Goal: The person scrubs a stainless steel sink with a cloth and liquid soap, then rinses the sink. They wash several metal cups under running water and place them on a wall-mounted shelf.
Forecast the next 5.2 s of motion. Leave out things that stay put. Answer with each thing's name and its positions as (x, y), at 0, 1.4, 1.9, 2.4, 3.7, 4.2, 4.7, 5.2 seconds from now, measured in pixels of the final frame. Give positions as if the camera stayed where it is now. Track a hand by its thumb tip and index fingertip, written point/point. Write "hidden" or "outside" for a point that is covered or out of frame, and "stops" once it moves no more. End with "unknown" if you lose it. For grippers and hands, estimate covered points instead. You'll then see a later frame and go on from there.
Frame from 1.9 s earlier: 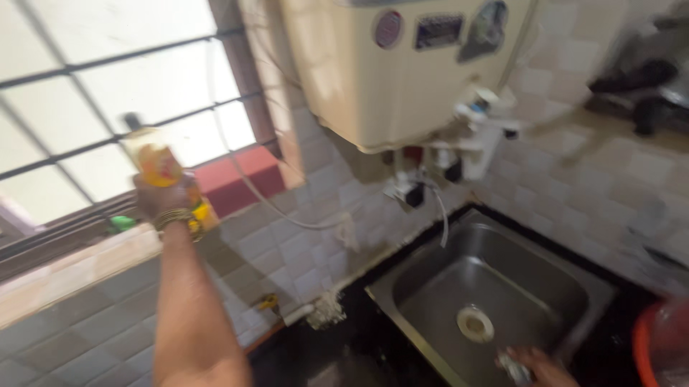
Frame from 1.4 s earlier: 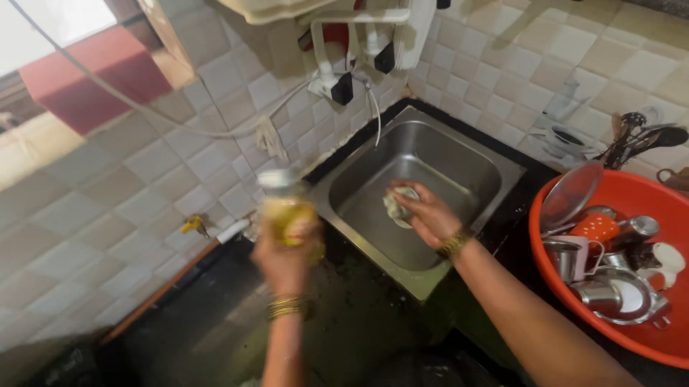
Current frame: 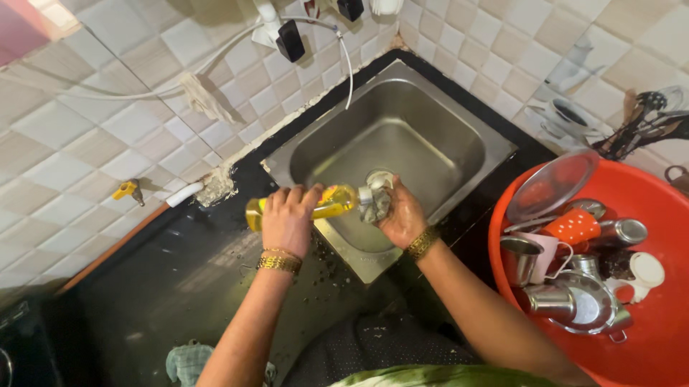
yellow dish soap bottle: (312, 204) (226, 200) outside outside outside outside hidden hidden
small grey scrubbing cloth: (377, 204) (350, 192) (340, 188) (268, 186) outside (345, 221) (307, 224) (273, 207)
left hand: (308, 208)/(319, 185) (237, 199)/(183, 187) outside outside outside unknown
right hand: (399, 175)/(374, 180) (345, 187)/(340, 182) (327, 179)/(326, 178) (246, 163)/(247, 156) outside (341, 225)/(343, 213) (298, 248)/(307, 216) (276, 239)/(274, 209)

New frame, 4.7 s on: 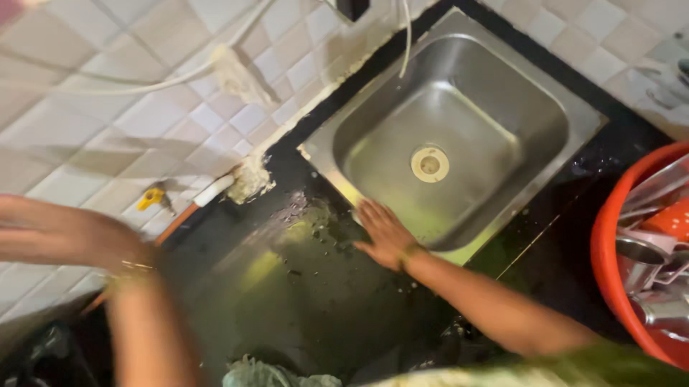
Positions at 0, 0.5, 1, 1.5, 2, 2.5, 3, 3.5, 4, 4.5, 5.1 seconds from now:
small grey scrubbing cloth: (361, 213) (319, 196) (328, 104) (388, 52) (430, 17) (501, 63) (572, 136) hidden hidden hidden hidden
left hand: (37, 191)/outside (319, 206)/(306, 187) (325, 179)/(300, 148) (322, 168)/(315, 124) (309, 156)/(321, 121) (312, 154)/(324, 119) (317, 144)/(330, 111) (345, 208)/(337, 198) (361, 215)/(353, 211) (366, 209)/(358, 204) (377, 214)/(369, 216)
right hand: (353, 241)/(358, 204) (327, 233)/(320, 197) (324, 131)/(320, 120) (371, 82)/(380, 62) (410, 35)/(428, 8) (463, 76)/(495, 54) (523, 146)/(568, 130) (460, 233)/(463, 209) (436, 276)/(435, 278) (430, 276)/(434, 271) (460, 244)/(456, 238)

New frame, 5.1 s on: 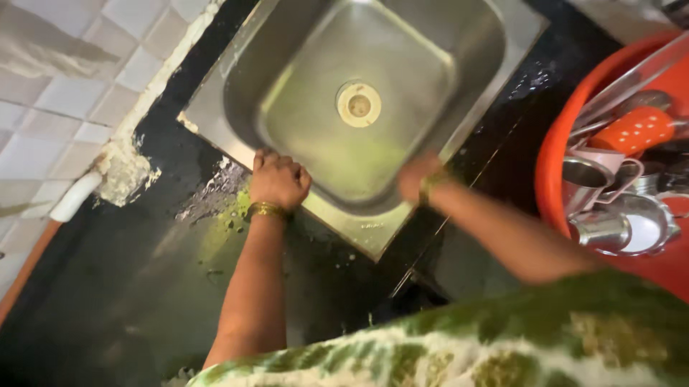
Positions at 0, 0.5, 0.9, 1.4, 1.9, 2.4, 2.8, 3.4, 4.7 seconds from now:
small grey scrubbing cloth: hidden (389, 197) hidden hidden hidden (387, 73) (386, 41) hidden hidden
left hand: (305, 172)/(298, 174) (301, 178)/(295, 176) (300, 182)/(294, 182) (296, 181)/(291, 183) (288, 177)/(281, 139) (278, 176)/(263, 136) (275, 179)/(262, 142) (275, 181)/(254, 137) (270, 158)/(225, 135)
right hand: (401, 186)/(398, 178) (386, 186)/(382, 179) (341, 199)/(340, 186) (323, 202)/(322, 182) (331, 190)/(332, 165) (369, 99)/(394, 73) (362, 70)/(382, 39) (327, 93)/(326, 69) (258, 169)/(254, 159)

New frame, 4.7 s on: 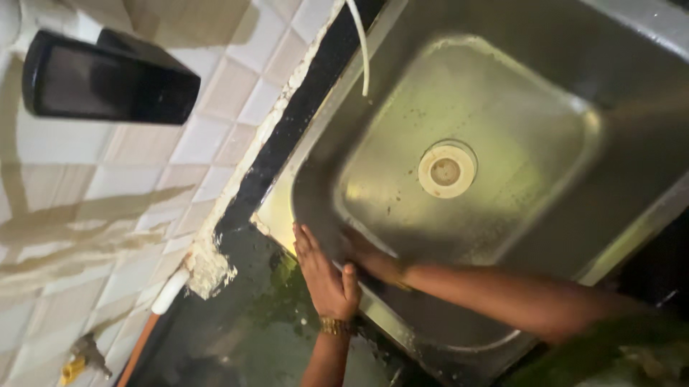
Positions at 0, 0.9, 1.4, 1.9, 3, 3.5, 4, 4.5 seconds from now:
small grey scrubbing cloth: hidden hidden hidden (355, 164) (458, 76) (404, 66) (425, 11) hidden
left hand: (348, 262)/(302, 227) (364, 242)/(324, 220) (368, 244)/(319, 215) (367, 248)/(319, 220) (371, 246)/(321, 217) (370, 245)/(325, 214) (333, 159)/(323, 111) (326, 145)/(334, 102)
right hand: (337, 243)/(334, 223) (362, 252)/(358, 245) (336, 256)/(317, 230) (347, 198)/(342, 172) (410, 109)/(425, 76) (421, 61)/(420, 62) (412, 26)/(412, 25) (413, 55)/(398, 58)

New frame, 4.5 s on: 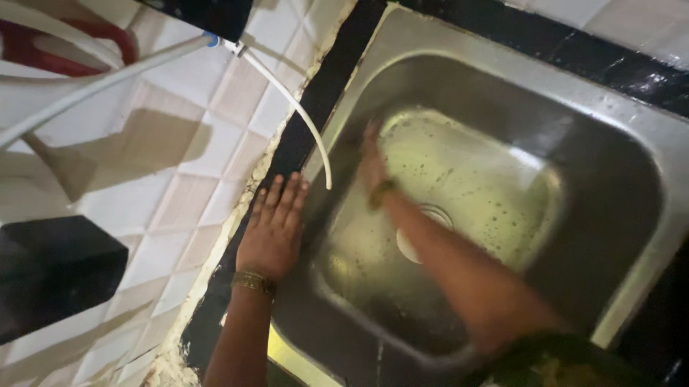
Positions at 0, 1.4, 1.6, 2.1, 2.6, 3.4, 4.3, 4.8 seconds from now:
small grey scrubbing cloth: hidden (353, 172) (320, 270) (365, 164) (413, 128) (411, 21) (345, 35) (348, 30)
left hand: (300, 223)/(303, 182) (317, 236)/(300, 183) (315, 235)/(301, 183) (306, 231)/(305, 184) (296, 225)/(306, 184) (292, 225)/(305, 185) (298, 224)/(296, 181) (299, 228)/(277, 176)
right hand: (376, 127)/(363, 128) (339, 200)/(346, 175) (333, 285)/(316, 261) (355, 194)/(357, 164) (403, 146)/(398, 125) (376, 84)/(389, 39) (319, 84)/(329, 35) (328, 81)/(337, 36)

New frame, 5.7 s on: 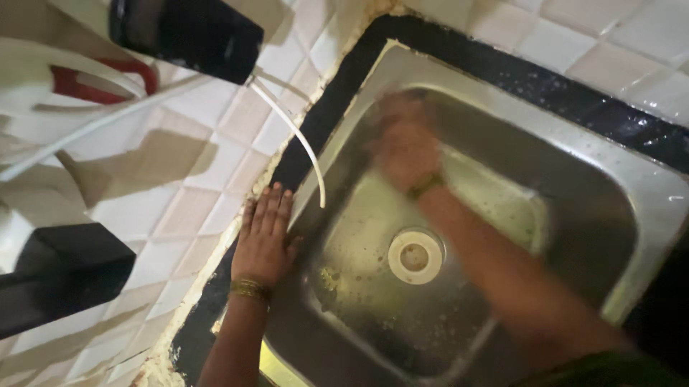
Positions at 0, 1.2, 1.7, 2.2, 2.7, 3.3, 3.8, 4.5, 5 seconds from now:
small grey scrubbing cloth: (403, 104) (332, 259) (348, 199) (360, 138) (367, 142) (418, 144) (467, 113) (430, 128) (536, 156)
left hand: (299, 239)/(286, 192) (292, 240)/(315, 212) (311, 243)/(305, 197) (316, 253)/(295, 195) (309, 247)/(299, 198) (287, 234)/(313, 199) (342, 240)/(350, 198) (435, 319)/(416, 251) (477, 320)/(454, 276)
right hand: (374, 154)/(368, 134) (340, 281)/(335, 248) (318, 210)/(334, 186) (341, 159)/(360, 136) (342, 165)/(355, 145) (398, 186)/(396, 155) (492, 144)/(463, 120) (447, 159)/(428, 132) (588, 205)/(541, 172)

